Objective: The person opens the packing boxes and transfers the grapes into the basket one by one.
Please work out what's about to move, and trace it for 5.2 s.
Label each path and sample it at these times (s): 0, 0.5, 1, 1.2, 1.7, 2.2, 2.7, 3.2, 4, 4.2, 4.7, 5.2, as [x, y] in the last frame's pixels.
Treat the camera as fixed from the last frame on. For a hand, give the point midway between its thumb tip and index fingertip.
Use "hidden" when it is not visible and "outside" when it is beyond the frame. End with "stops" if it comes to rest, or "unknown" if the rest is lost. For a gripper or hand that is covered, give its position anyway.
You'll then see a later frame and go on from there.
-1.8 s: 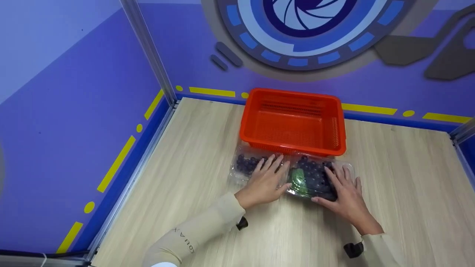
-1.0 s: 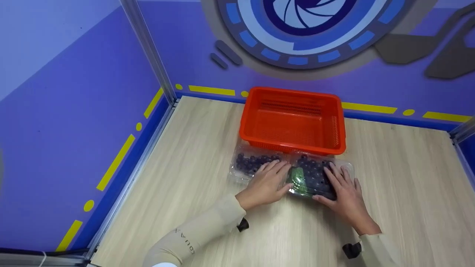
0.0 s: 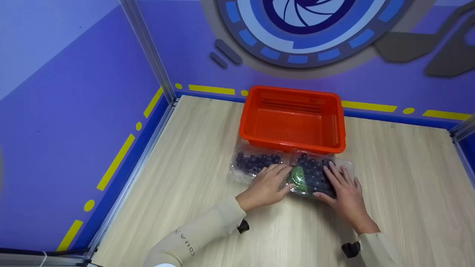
left hand: [295, 179] [295, 180] [294, 183] [293, 184] [290, 190] [289, 190] [293, 182] [295, 180] [303, 180] [304, 181] stops

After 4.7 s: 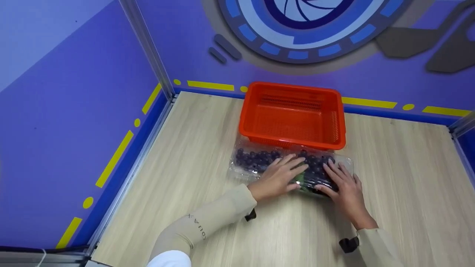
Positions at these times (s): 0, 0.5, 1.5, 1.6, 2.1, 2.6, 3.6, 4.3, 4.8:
right hand: [321, 178] [322, 178] [333, 181] [333, 182] [340, 183] [343, 183] [344, 185] [351, 186] [345, 186]

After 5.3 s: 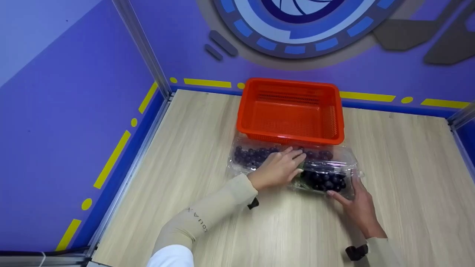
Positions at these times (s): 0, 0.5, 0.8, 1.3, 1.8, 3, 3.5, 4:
left hand: [306, 165] [307, 161] [308, 160] [308, 157] [309, 153] [311, 141] [312, 134] [310, 128]

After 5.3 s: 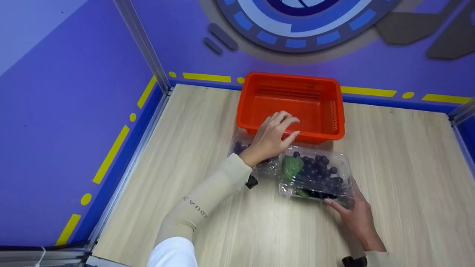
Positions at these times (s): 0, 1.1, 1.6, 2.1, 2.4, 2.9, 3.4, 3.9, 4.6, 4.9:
left hand: [301, 130] [279, 146] [280, 155] [285, 169] [291, 177] [285, 181] [286, 180] [292, 175] [299, 167] [303, 164]
right hand: [341, 189] [354, 171] [361, 156] [358, 153] [356, 154] [354, 156] [352, 159] stops

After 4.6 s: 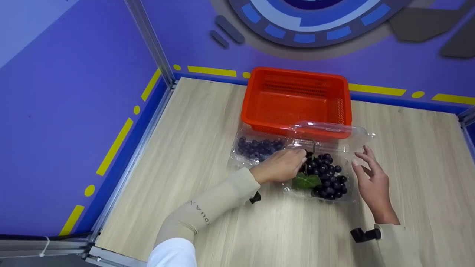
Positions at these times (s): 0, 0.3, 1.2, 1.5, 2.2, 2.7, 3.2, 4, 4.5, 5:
dark grape bunch with green leaves: [319, 174] [318, 174] [318, 173] [318, 172] [314, 168] [310, 164] [304, 155] [296, 144] [288, 139] [284, 130]
left hand: [304, 165] [308, 163] [312, 157] [314, 155] [313, 150] [313, 145] [309, 136] [299, 119] [293, 109] [291, 99]
right hand: [356, 160] [357, 159] [356, 167] [356, 172] [354, 178] [354, 178] [354, 178] [358, 179] stops

